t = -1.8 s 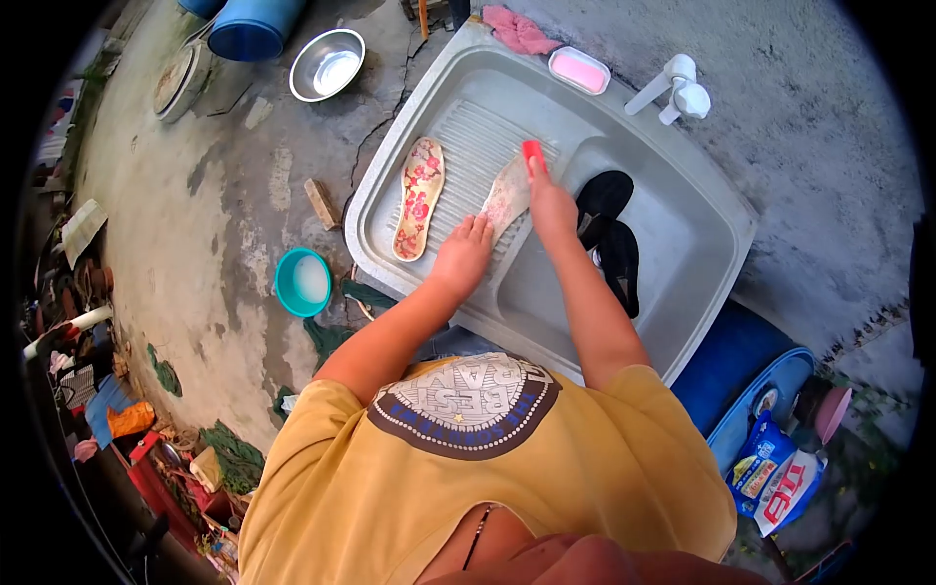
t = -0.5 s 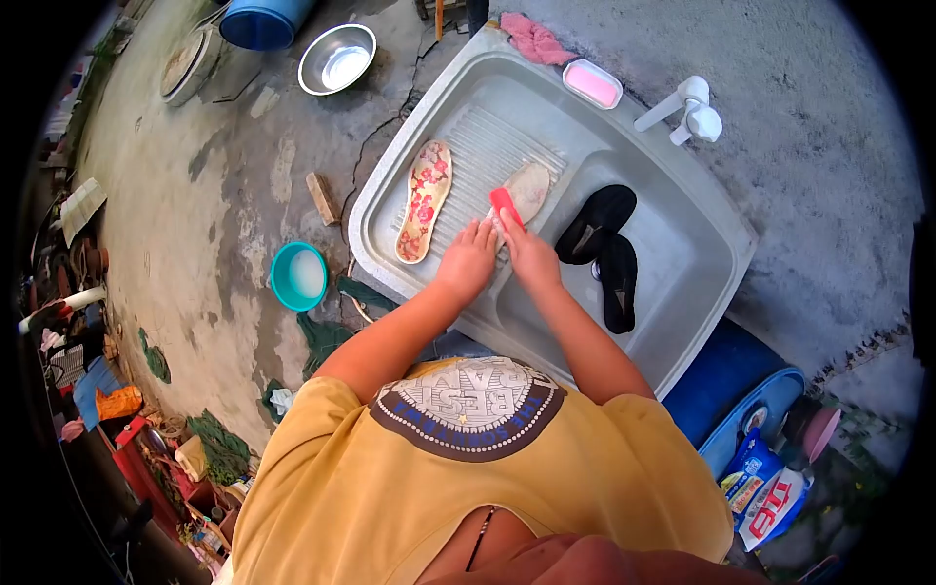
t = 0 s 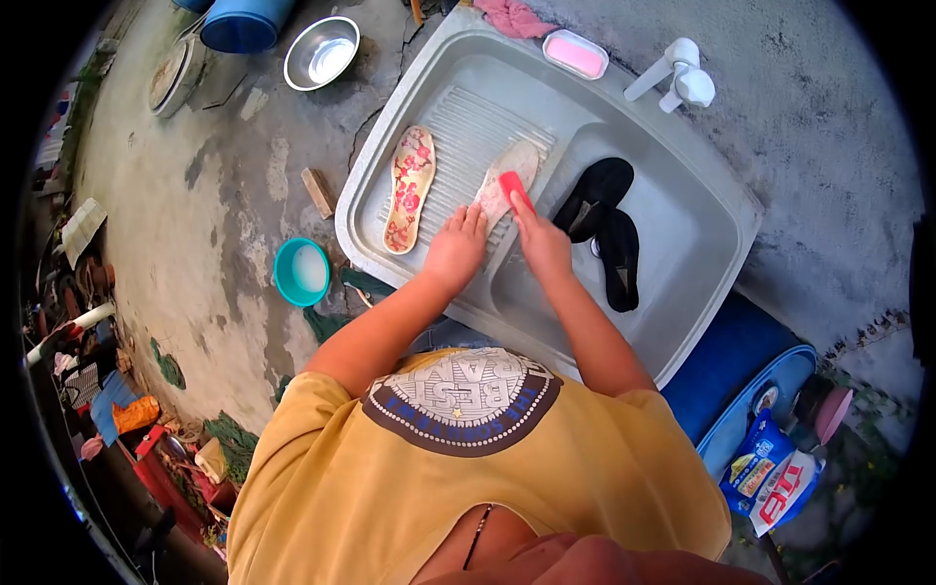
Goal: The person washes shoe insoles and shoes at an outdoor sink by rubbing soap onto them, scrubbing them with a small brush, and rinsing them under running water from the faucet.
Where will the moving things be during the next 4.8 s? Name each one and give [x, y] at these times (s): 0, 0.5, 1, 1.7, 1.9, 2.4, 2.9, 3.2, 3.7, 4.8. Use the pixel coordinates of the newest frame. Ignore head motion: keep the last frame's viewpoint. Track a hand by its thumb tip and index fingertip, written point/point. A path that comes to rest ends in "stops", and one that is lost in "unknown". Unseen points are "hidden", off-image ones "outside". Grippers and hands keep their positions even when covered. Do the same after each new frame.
red scrubbing brush: [513, 187] [527, 144] [505, 152] [535, 145] [493, 195] [519, 170] [528, 145] [524, 178] [479, 132] [511, 154]
floral insole: [500, 187] [501, 184] [495, 188] [502, 185] [506, 181] [500, 189] [501, 184] [490, 213] [449, 196] [425, 164]
floral insole: [409, 189] [409, 189] [409, 189] [409, 189] [409, 189] [409, 189] [409, 189] [410, 180] [416, 165] [481, 201]
left hand: [475, 241]/[478, 212] [474, 240]/[479, 212] [474, 240]/[478, 212] [475, 239]/[480, 212] [476, 241]/[479, 211] [476, 238]/[480, 213] [476, 238]/[480, 213] [417, 230]/[399, 199] [414, 219]/[411, 202] [461, 224]/[452, 241]
right hand: [523, 212]/[522, 185] [523, 183]/[523, 158] [505, 189]/[502, 169] [526, 184]/[527, 162] [508, 218]/[504, 195] [528, 202]/[525, 176] [522, 182]/[521, 158] [508, 211]/[535, 174] [460, 161]/[486, 140] [506, 195]/[504, 170]

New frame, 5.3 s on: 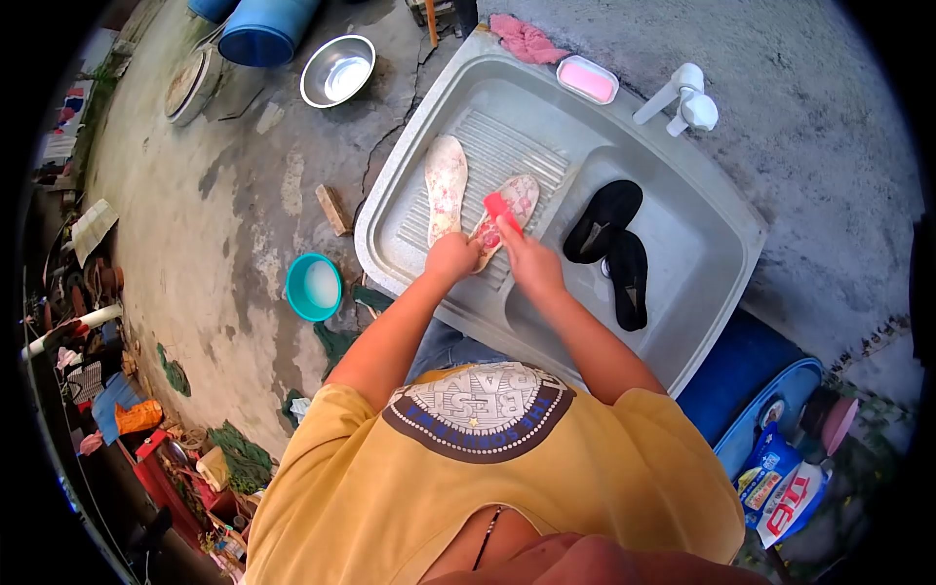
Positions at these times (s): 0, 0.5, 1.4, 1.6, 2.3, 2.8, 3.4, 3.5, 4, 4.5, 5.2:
red scrubbing brush: [499, 209] [508, 211] [522, 179] [489, 226] [502, 206] [488, 222] [547, 195] [510, 220] [525, 198] [520, 180] [524, 202]
floral insole: [502, 219] [501, 221] [498, 221] [503, 213] [496, 216] [507, 218] [508, 220] [504, 224] [510, 218] [482, 207] [498, 224]
left hand: [479, 238]/[467, 256] [480, 239]/[470, 258] [481, 240]/[469, 257] [481, 237]/[469, 254] [477, 237]/[466, 248] [465, 229]/[458, 244] [466, 225]/[458, 242] [466, 228]/[459, 243] [501, 257]/[505, 256] [456, 206]/[452, 193] [464, 264]/[472, 233]
right hand: [512, 243]/[505, 216] [523, 237]/[520, 212] [524, 215]/[521, 193] [508, 247]/[500, 225] [513, 233]/[511, 209] [500, 250]/[502, 223] [530, 228]/[539, 203] [511, 253]/[517, 227] [520, 226]/[530, 216] [538, 208]/[535, 183] [527, 229]/[523, 203]

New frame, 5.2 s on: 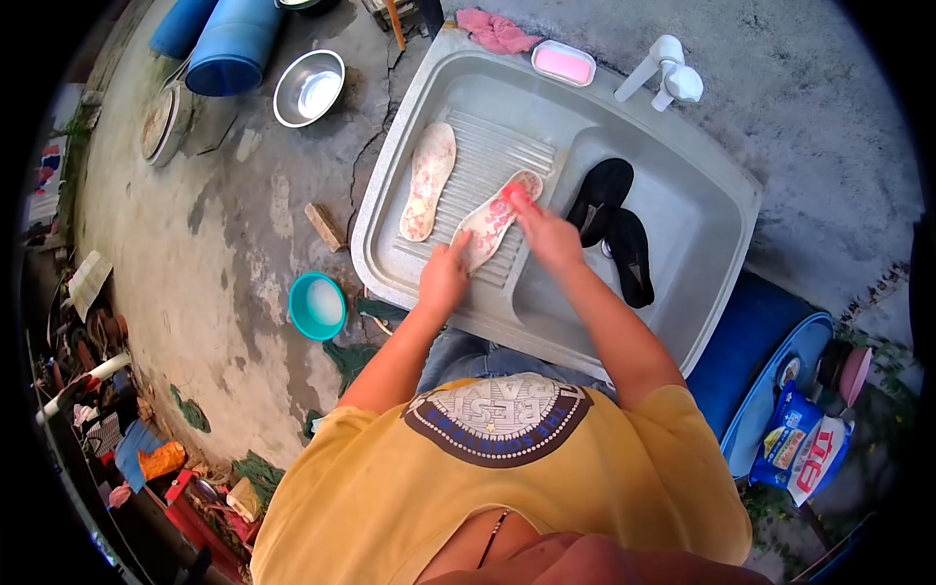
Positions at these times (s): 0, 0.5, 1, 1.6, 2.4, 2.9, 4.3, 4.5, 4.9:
red scrubbing brush: [516, 195] [528, 184] [510, 199] [522, 183] [492, 220] [530, 172] [530, 174] [502, 211] [493, 236]
left hand: [464, 266]/[468, 234] [461, 266]/[470, 234] [461, 265]/[470, 233] [461, 265]/[470, 233] [463, 266]/[471, 235] [463, 266]/[470, 234] [465, 267]/[470, 233] [461, 250]/[454, 218] [471, 264]/[483, 247]
right hand: [522, 222]/[515, 196] [527, 214]/[522, 188] [522, 220]/[515, 197] [522, 218]/[517, 194] [506, 236]/[500, 215] [522, 207]/[520, 182] [524, 211]/[520, 187] [511, 235]/[506, 210] [515, 253]/[506, 227]

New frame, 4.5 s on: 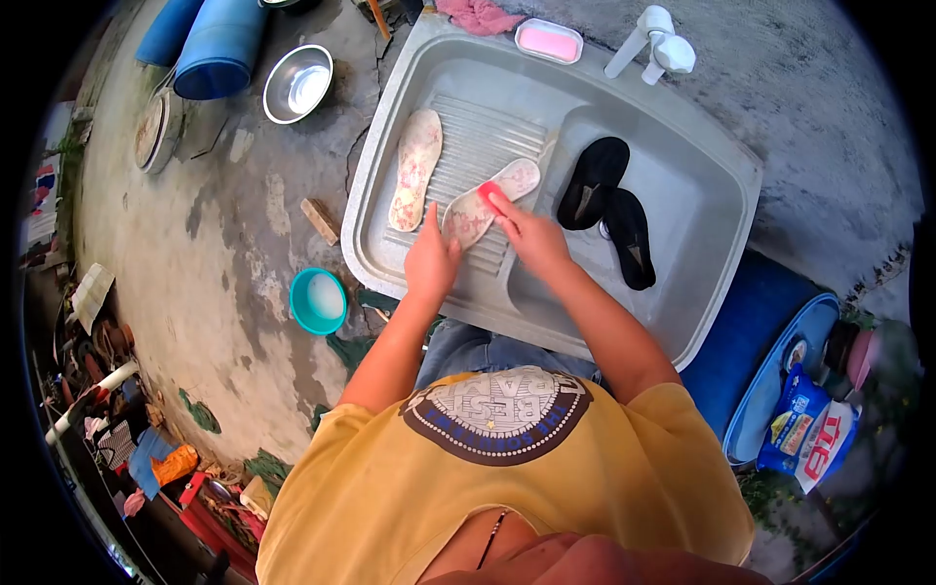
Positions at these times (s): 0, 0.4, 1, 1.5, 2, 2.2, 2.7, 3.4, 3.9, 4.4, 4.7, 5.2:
red scrubbing brush: [491, 196] [483, 222] [530, 151] [488, 198] [501, 184] [489, 198] [496, 187] [488, 177] [514, 153] [465, 221] [474, 201] [485, 190]
left hand: [451, 239]/[443, 206] [461, 253]/[473, 234] [463, 265]/[475, 237] [464, 265]/[477, 237] [465, 265]/[476, 236] [465, 264]/[477, 236] [465, 263]/[478, 235] [460, 222]/[451, 211] [461, 233]/[454, 237] stops
right hand: [502, 220]/[496, 195] [506, 239]/[495, 213] [527, 182]/[524, 160] [504, 220]/[495, 197] [517, 201]/[509, 177] [505, 219]/[497, 195] [506, 213]/[504, 186] [520, 190]/[508, 159] [515, 195]/[502, 173] [486, 230]/[477, 210] [488, 226]/[480, 205] [502, 209]/[492, 188]

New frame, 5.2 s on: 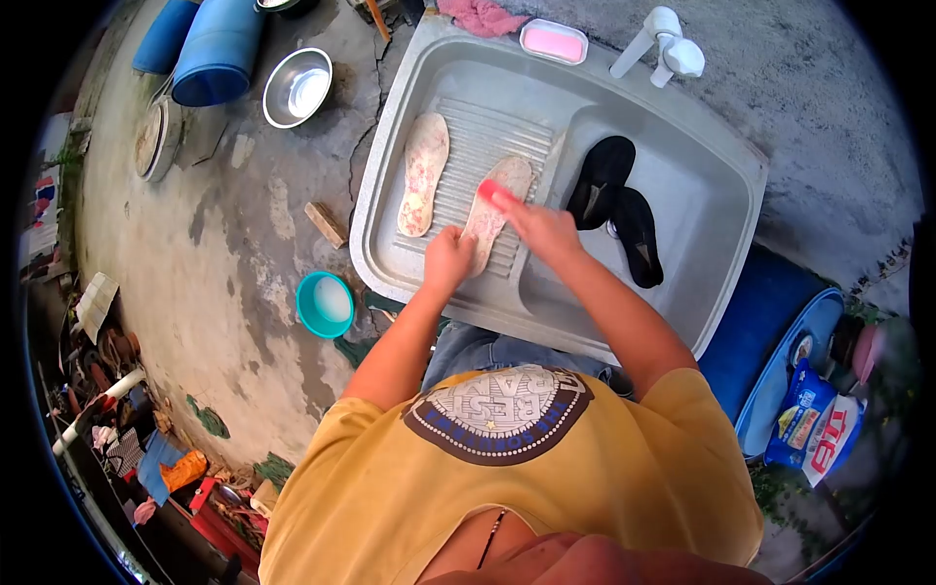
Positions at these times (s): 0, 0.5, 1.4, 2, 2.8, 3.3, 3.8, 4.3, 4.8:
red scrubbing brush: [494, 193] [509, 160] [492, 228] [521, 169] [480, 219] [499, 190] [514, 167] [484, 212] [668, 24]
floral insole: [490, 214] [490, 213] [495, 208] [491, 211] [495, 204] [491, 211] [491, 211] [495, 203] [521, 189]
left hand: [472, 237]/[464, 241] [472, 236]/[464, 240] [471, 236]/[464, 241] [471, 237]/[464, 242] [472, 235]/[464, 240] [472, 236]/[464, 241] [471, 236]/[462, 241] [470, 236]/[464, 241] [506, 218]/[509, 202]
right hand: [512, 212]/[502, 191] [508, 199]/[500, 177] [511, 243]/[500, 221] [523, 210]/[517, 186] [501, 233]/[492, 212] [510, 216]/[505, 197] [513, 208]/[508, 187] [499, 238]/[492, 209] [679, 65]/[701, 42]

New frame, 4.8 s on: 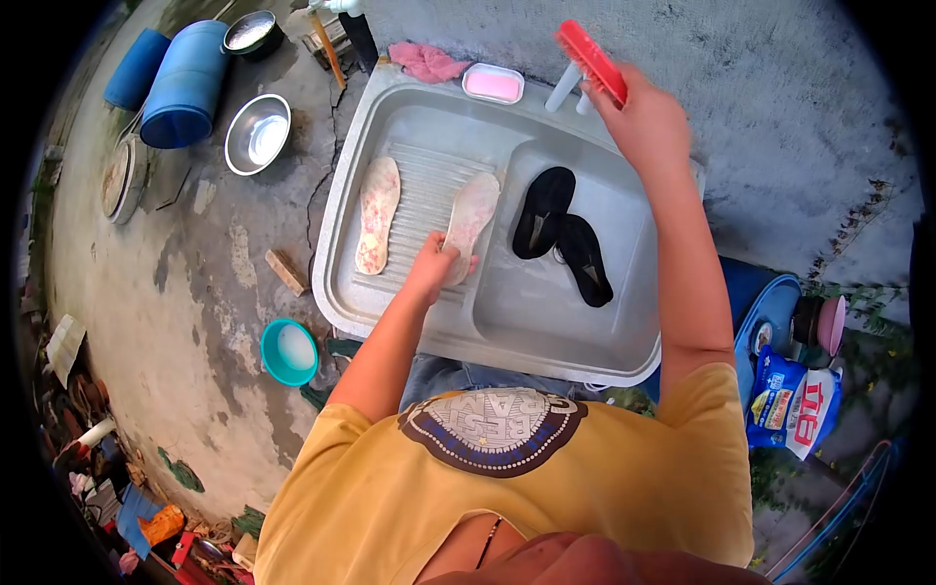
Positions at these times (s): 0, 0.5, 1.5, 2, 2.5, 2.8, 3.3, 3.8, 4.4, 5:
red scrubbing brush: [588, 57] [567, 74] [523, 161] [530, 179] [528, 180] [550, 163] [553, 164] [543, 176] [544, 156] [543, 185]
floral insole: [468, 224] [485, 217] [517, 180] [523, 186] [523, 227] [534, 221] [532, 207] [521, 182] [529, 216] [523, 169]
left hand: [456, 251]/[458, 236] [470, 242]/[476, 224] [508, 189]/[522, 184] [507, 178]/[537, 180] [509, 183]/[534, 183] [518, 174]/[541, 172] [535, 152]/[550, 156] [520, 159]/[527, 158] [520, 169]/[547, 177] [498, 137]/[533, 140]
right hand: [598, 93]/[619, 69] [600, 98]/[598, 67] [530, 188]/[522, 176] [538, 213]/[534, 182] [531, 213]/[534, 185] [544, 196]/[551, 170] [537, 185]/[552, 170] [539, 215]/[544, 186] [538, 193]/[544, 164] [543, 216]/[557, 186]

